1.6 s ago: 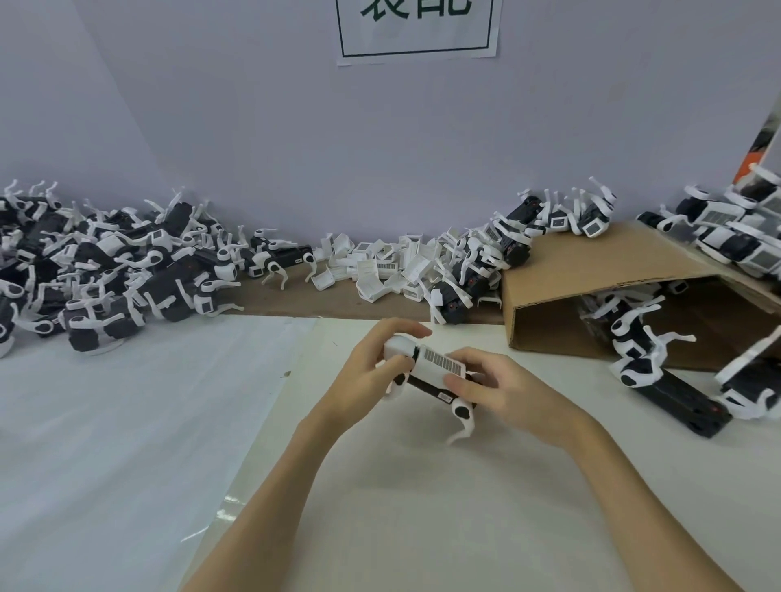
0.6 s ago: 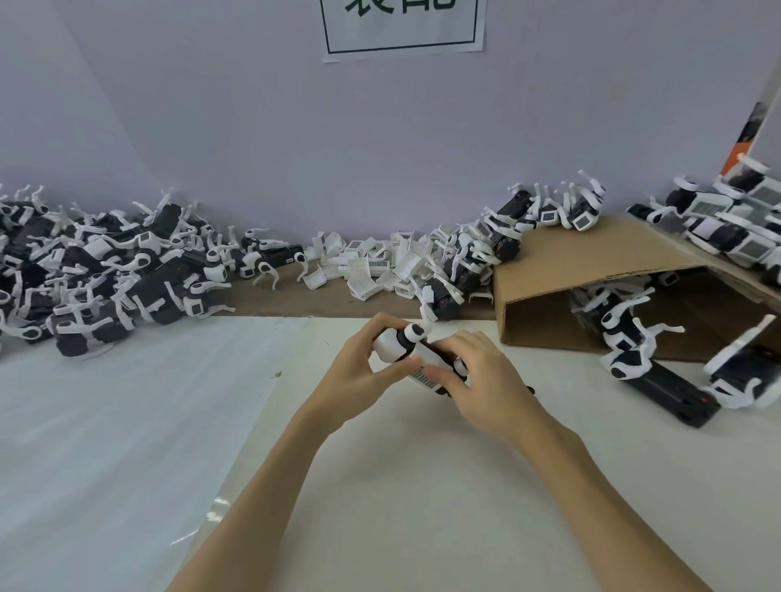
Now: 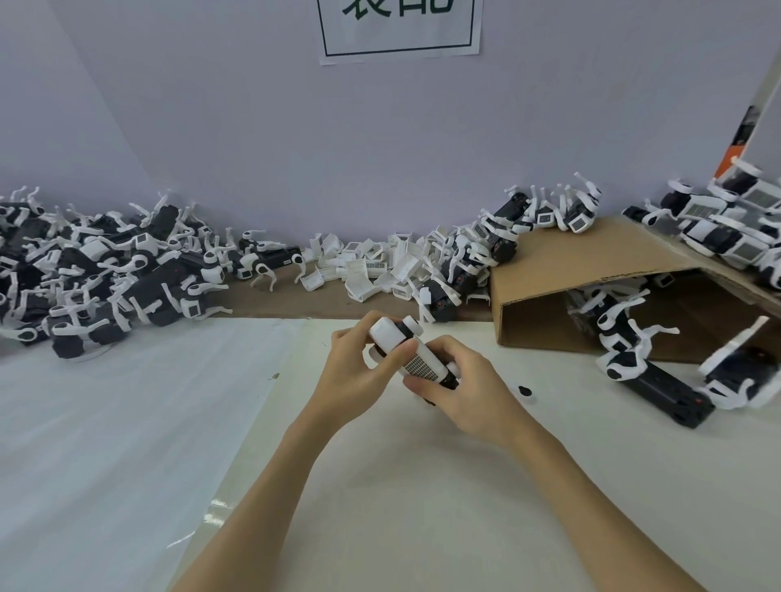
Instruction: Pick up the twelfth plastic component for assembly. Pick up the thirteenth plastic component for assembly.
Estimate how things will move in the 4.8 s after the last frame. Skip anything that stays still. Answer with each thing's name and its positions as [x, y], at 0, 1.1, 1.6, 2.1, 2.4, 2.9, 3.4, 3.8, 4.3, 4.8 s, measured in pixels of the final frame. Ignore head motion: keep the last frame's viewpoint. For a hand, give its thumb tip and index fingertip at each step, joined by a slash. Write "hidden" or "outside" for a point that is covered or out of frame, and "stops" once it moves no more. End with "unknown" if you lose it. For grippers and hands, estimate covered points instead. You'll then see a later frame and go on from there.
black and white toy robot dog: [415, 355] [404, 361] [410, 343] [511, 220] [736, 218] hidden hidden hidden hidden hidden
black and white toy robot dog: hidden hidden hidden hidden hidden hidden hidden [318, 286] [427, 355] [416, 330]
left hand: [413, 337]/[412, 330] [411, 326]/[398, 340] [397, 325]/[399, 330] [324, 311]/[360, 325] [343, 318]/[370, 342] [279, 279]/[251, 236] [246, 297]/[239, 259] [325, 293]/[337, 294] [389, 354]/[418, 347] [373, 328]/[383, 313]
right hand: [403, 377]/[414, 360] [404, 380]/[408, 339] [427, 365]/[425, 328] [533, 240]/[491, 249] [477, 279]/[442, 297] [427, 321]/[393, 329] [421, 322]/[388, 336] [438, 322]/[409, 329] [458, 305]/[431, 339] [445, 314]/[427, 323]

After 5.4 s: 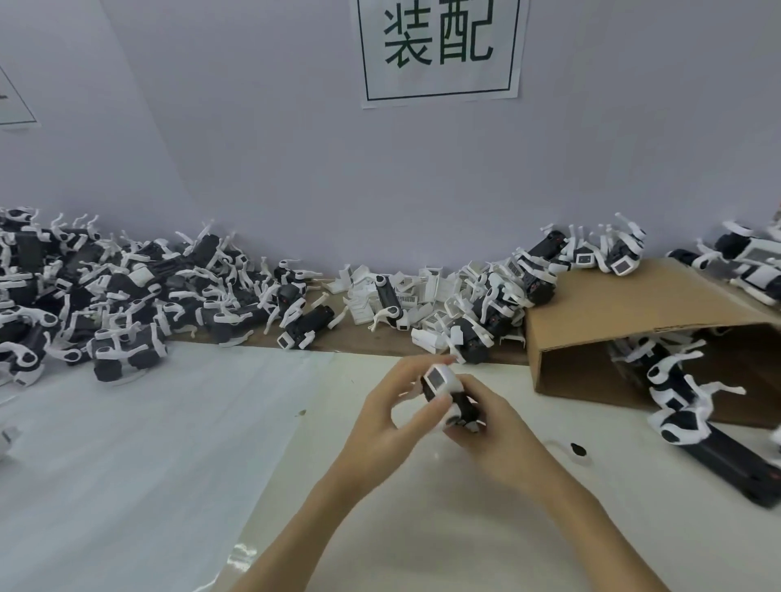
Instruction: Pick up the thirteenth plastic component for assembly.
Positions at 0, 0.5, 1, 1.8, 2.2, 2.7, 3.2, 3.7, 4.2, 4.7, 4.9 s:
black and white toy robot dog: [451, 397] [432, 402] [434, 379] [428, 389] [415, 379] [368, 410] [385, 396] [359, 385] [361, 389] [374, 393] [385, 402]
white vented plastic cover: hidden hidden hidden hidden hidden [427, 342] [427, 342] [420, 340] [417, 340] [437, 383] [453, 390]
left hand: [445, 389]/[451, 361] [423, 365]/[431, 373] [416, 360]/[399, 327] [382, 343]/[411, 362] [403, 363]/[393, 328] [300, 336]/[357, 378] [339, 349]/[369, 377] [303, 357]/[336, 373] [309, 360]/[341, 375] [325, 358]/[355, 376] [339, 354]/[366, 380]
right hand: [443, 419]/[431, 383] [443, 422]/[451, 356] [471, 368]/[470, 351] [467, 394]/[451, 362] [454, 379]/[434, 378] [385, 453]/[397, 392] [406, 424]/[420, 370] [438, 379]/[424, 356] [435, 369]/[421, 359] [452, 382]/[450, 371] [467, 385]/[461, 372]

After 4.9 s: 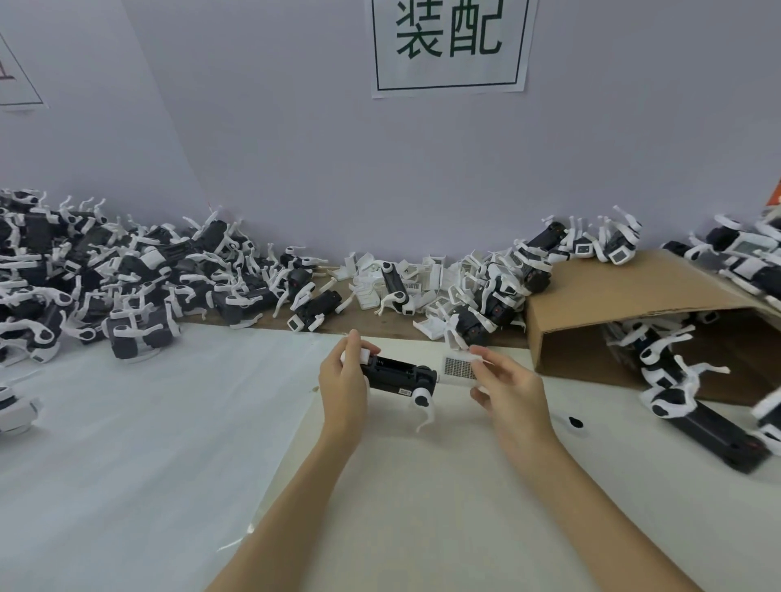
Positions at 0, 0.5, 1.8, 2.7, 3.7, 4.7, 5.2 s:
black and white toy robot dog: [397, 377] [419, 386] [426, 376] [436, 377] [436, 372] [466, 373] [432, 369]
white vented plastic cover: [460, 367] [449, 371] [437, 368] [446, 383] [448, 377] [474, 365] [440, 366]
left hand: [354, 331]/[378, 357] [385, 332]/[405, 360] [414, 333]/[418, 361] [438, 377]/[429, 340] [434, 354]/[427, 351] [448, 346]/[455, 358] [427, 341]/[427, 352]
right hand: [473, 363]/[468, 351] [437, 373]/[447, 347] [428, 394]/[436, 350] [427, 403]/[447, 361] [434, 399]/[443, 361] [468, 389]/[456, 347] [443, 382]/[442, 370]

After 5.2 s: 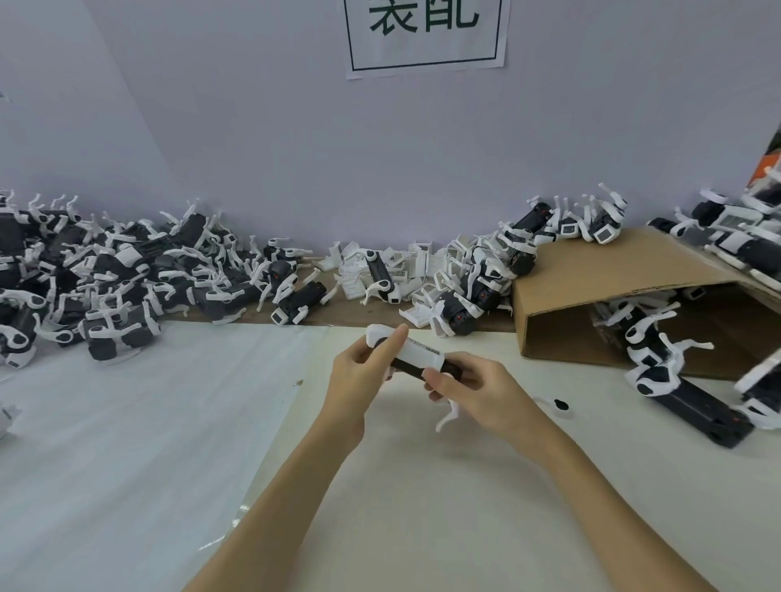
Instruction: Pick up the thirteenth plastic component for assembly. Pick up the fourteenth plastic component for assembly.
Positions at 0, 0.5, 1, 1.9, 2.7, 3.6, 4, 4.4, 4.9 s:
black and white toy robot dog: [415, 358] [376, 374] [749, 237] hidden hidden hidden hidden hidden hidden
white vented plastic cover: [421, 354] [368, 373] hidden hidden hidden hidden hidden hidden hidden
black and white toy robot dog: [454, 315] [454, 315] [454, 315] [471, 323] [436, 352] [425, 365] [408, 368] [424, 376] [433, 354]
left hand: [407, 329]/[409, 341] [297, 314]/[367, 331] [303, 325]/[348, 326] [352, 317]/[378, 337] [391, 314]/[414, 331] [389, 320]/[403, 337] [357, 306]/[395, 343] [407, 346]/[417, 349] [362, 319]/[372, 317]
right hand: [424, 370]/[424, 359] [378, 410]/[399, 354] [561, 268]/[513, 286] [518, 307]/[510, 309] [460, 345]/[454, 350] [441, 375]/[434, 358] [415, 392]/[423, 356] [423, 398]/[428, 357] [431, 370]/[434, 362]

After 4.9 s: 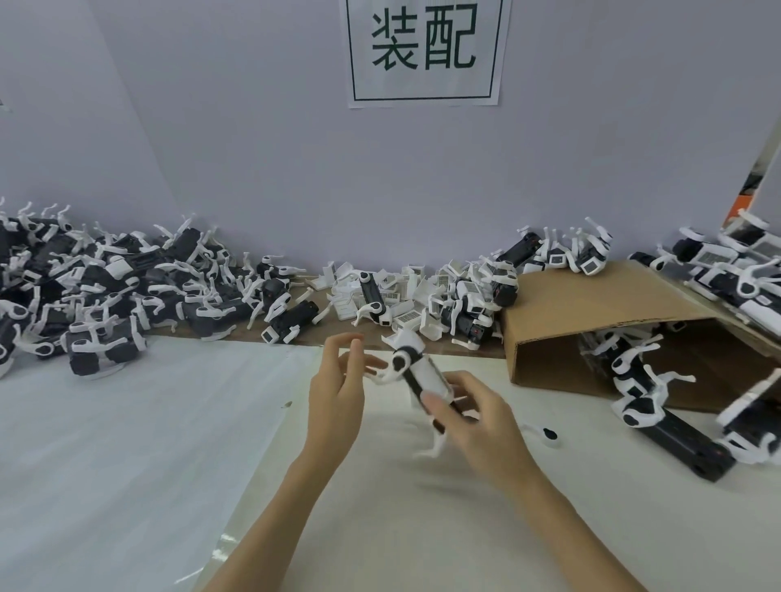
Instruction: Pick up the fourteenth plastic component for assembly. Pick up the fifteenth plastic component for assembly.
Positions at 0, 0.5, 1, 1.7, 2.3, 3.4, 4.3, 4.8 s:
black and white toy robot dog: [292, 320] [292, 320] [304, 316] [361, 328] [462, 380] [446, 373] [444, 390] [427, 391]
left hand: [356, 343]/[365, 340] [362, 382]/[352, 365] [288, 330]/[289, 324] [349, 337]/[343, 336] [428, 366]/[433, 380] [392, 345]/[416, 350] [406, 362]/[443, 341] [382, 341]/[407, 349]
right hand: [423, 397]/[426, 388] [478, 359]/[443, 369] [473, 360]/[447, 368] [479, 364]/[454, 369] [478, 364]/[462, 370] [458, 392]/[454, 372] [433, 406]/[429, 363] [425, 406]/[428, 360]

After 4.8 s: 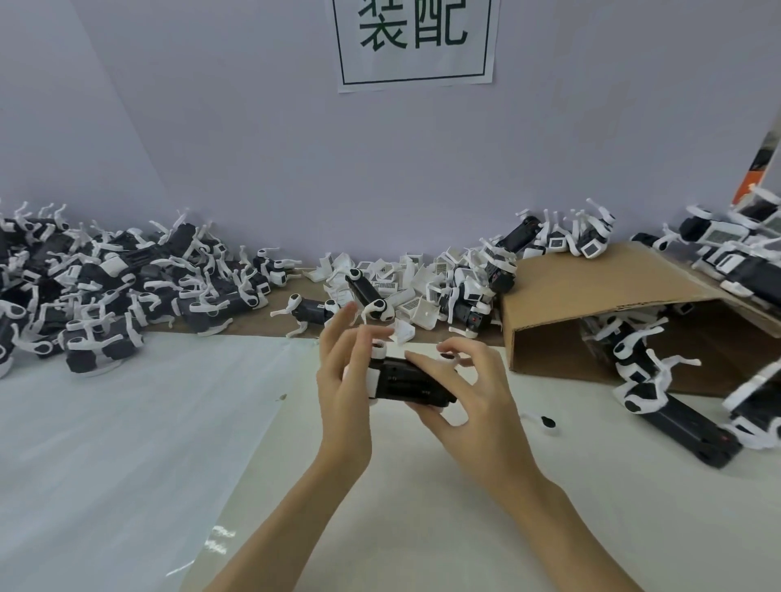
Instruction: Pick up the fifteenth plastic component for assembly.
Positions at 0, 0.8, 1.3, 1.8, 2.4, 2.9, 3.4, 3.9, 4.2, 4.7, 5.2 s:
black and white toy robot dog: [409, 381] [409, 369] [427, 370] [369, 391] [352, 368] [390, 388] [421, 389] [434, 385] [421, 385] stops
white vented plastic cover: hidden hidden hidden hidden [440, 390] [479, 376] [480, 360] [467, 351] [428, 375] stops
left hand: [368, 331]/[395, 339] [366, 323]/[391, 368] [381, 334]/[414, 367] [316, 331]/[352, 365] [312, 349]/[326, 358] [361, 354]/[370, 368] [405, 404]/[405, 364] [411, 352]/[422, 366] [400, 343]/[407, 372] [417, 350]/[409, 380] [407, 344]/[404, 380]
right hand: [417, 396]/[418, 349] [437, 364]/[431, 394] [460, 351]/[437, 415] [386, 419]/[397, 368] [440, 401]/[450, 398] [467, 368]/[475, 371] [476, 364]/[479, 367] [464, 351]/[462, 343] [409, 398]/[422, 350] stops

